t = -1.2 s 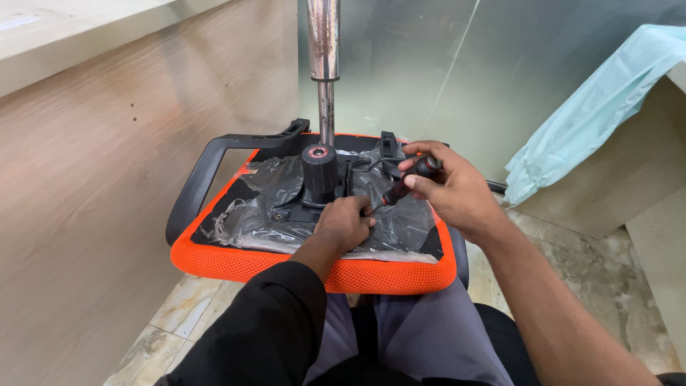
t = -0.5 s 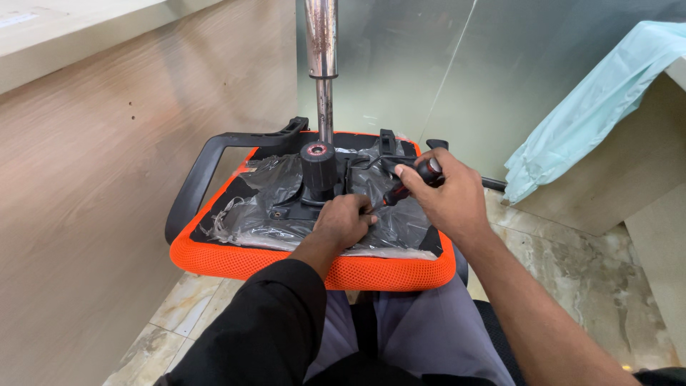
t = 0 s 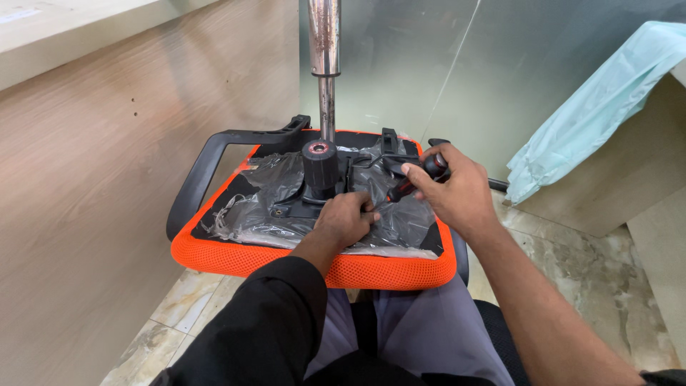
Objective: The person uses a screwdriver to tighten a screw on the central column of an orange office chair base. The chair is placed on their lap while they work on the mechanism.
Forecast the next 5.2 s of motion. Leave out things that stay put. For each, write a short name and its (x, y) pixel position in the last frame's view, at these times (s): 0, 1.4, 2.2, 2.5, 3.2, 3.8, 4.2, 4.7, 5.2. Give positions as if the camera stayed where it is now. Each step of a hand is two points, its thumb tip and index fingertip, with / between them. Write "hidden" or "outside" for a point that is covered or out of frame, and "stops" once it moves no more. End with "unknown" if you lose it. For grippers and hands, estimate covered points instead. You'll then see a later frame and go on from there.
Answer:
right hand: (407, 172)/(418, 163) (405, 177)/(401, 150) (406, 180)/(414, 159) (406, 173)/(416, 157) (403, 180)/(413, 166) (401, 178)/(411, 147) (410, 171)/(434, 157) (410, 176)/(431, 176) (403, 177)/(424, 182)

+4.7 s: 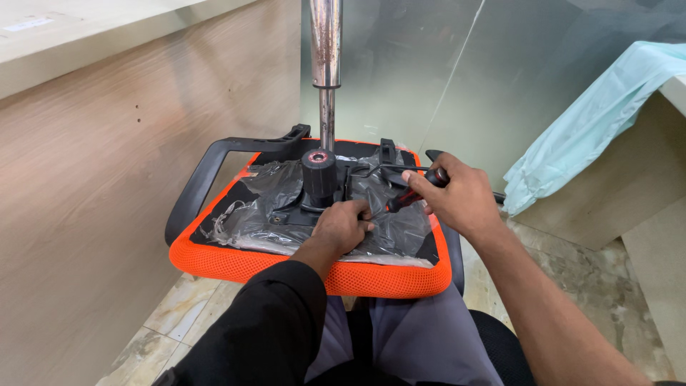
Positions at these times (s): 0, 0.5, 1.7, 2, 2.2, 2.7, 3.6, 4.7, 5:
right hand: (409, 182)/(430, 183) (401, 183)/(422, 188) (405, 185)/(422, 176) (401, 185)/(409, 174) (404, 191)/(421, 184) (405, 190)/(413, 175) (407, 182)/(406, 156) (400, 178)/(412, 158) (405, 179)/(413, 153)

